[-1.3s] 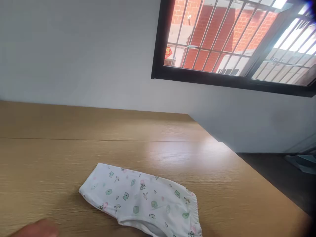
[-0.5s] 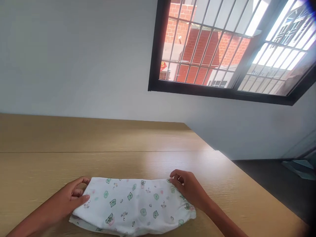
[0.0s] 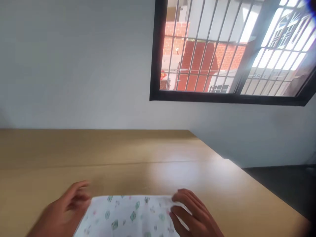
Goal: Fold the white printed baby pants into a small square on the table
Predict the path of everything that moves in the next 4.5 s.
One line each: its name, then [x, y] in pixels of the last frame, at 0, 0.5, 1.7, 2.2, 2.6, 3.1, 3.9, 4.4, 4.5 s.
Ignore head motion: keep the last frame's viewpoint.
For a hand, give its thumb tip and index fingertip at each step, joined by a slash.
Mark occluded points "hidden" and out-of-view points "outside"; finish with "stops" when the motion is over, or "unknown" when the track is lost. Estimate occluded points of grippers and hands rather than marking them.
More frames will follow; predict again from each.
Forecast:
white printed baby pants: [131, 217] [143, 223] [143, 219] [146, 225] [174, 209] [150, 213] [146, 213] [148, 226] [149, 227]
left hand: [101, 199]/[100, 185] [144, 221]/[145, 194] [144, 225]/[145, 195] [144, 234]/[148, 197] [139, 228]/[148, 204] [140, 236]/[146, 202] [138, 226]/[146, 233] [139, 223]/[138, 235] [141, 225]/[140, 234]
right hand: [174, 202]/[169, 206] [148, 222]/[147, 192] [178, 200]/[176, 190] [188, 201]/[190, 196] [205, 167]/[201, 165] [167, 194]/[169, 195] outside/[148, 233] outside outside

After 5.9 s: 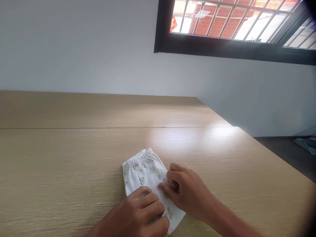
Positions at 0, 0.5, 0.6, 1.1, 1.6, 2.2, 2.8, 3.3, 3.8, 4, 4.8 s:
white printed baby pants: [152, 186] [155, 178] [154, 177] [152, 167] [155, 186] [158, 196] [152, 206] [149, 207] [155, 214] [158, 214] [159, 212]
left hand: [164, 216]/[159, 224] [144, 193]/[152, 199] [141, 193]/[154, 196] [135, 180]/[145, 171] [144, 178]/[140, 164] [145, 186]/[141, 166] [145, 195]/[151, 181] [145, 188]/[154, 182] [148, 218]/[160, 187] [149, 216]/[161, 187] [142, 197]/[147, 197]
right hand: [164, 183]/[178, 192] [159, 198]/[168, 195] [157, 219]/[166, 200] [171, 185]/[160, 182] [166, 171]/[166, 177] [169, 173]/[167, 169] [163, 195]/[159, 170] [159, 209]/[151, 183] [153, 205]/[156, 190] [156, 204]/[160, 190] [162, 190]/[161, 194]

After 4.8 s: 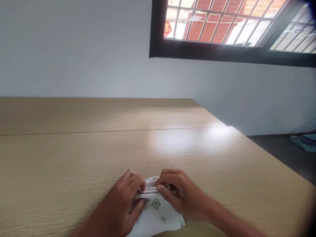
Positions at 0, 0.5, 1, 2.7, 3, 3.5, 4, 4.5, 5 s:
white printed baby pants: [156, 211] [159, 215] [156, 197] [146, 189] [139, 182] [143, 185] [142, 163] [137, 164] [138, 169]
left hand: [140, 197]/[144, 197] outside [123, 167]/[129, 152] [171, 227]/[172, 228] [151, 211]/[152, 212] [151, 217]/[166, 214] [124, 180]/[139, 168] [134, 191]/[143, 191] [140, 198]/[140, 193]
right hand: [158, 189]/[157, 193] outside/[174, 231] [175, 164]/[168, 166] [172, 160]/[169, 153] [175, 158]/[171, 146] [173, 158]/[169, 158] [174, 162]/[175, 160] [165, 178]/[157, 161] [165, 183]/[156, 166]

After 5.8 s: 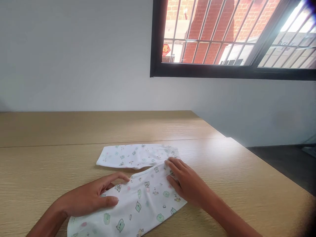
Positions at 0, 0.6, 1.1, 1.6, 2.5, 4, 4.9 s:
white printed baby pants: [139, 184] [142, 179] [139, 182] [143, 189] [144, 190] [145, 185] [144, 182]
left hand: [117, 201]/[127, 182] [136, 218]/[146, 202] [126, 179]/[126, 160] [123, 186]/[127, 183] [126, 185]/[122, 191] [110, 172]/[111, 172] [122, 174]/[124, 168]
right hand: [170, 175]/[165, 163] [166, 184]/[168, 189] [173, 167]/[168, 161] [178, 171]/[177, 170] [177, 169]/[180, 172] [181, 160]/[183, 158] [175, 163]/[171, 167]

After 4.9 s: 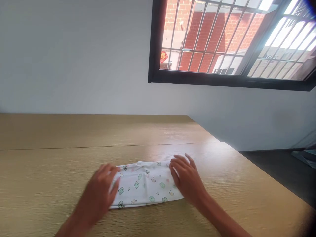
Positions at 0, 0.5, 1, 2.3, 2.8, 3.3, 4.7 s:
left hand: [119, 178]/[122, 172] [150, 191]/[149, 171] [156, 192]/[160, 174] [107, 213]/[112, 192] unknown
right hand: [172, 167]/[168, 171] [139, 186]/[139, 166] [132, 177]/[136, 161] [178, 204]/[173, 176] unknown

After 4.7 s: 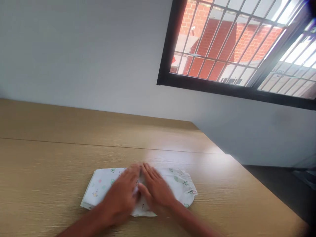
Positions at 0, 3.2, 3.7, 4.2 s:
white printed baby pants: [140, 191] [140, 191] [157, 200] [152, 212]

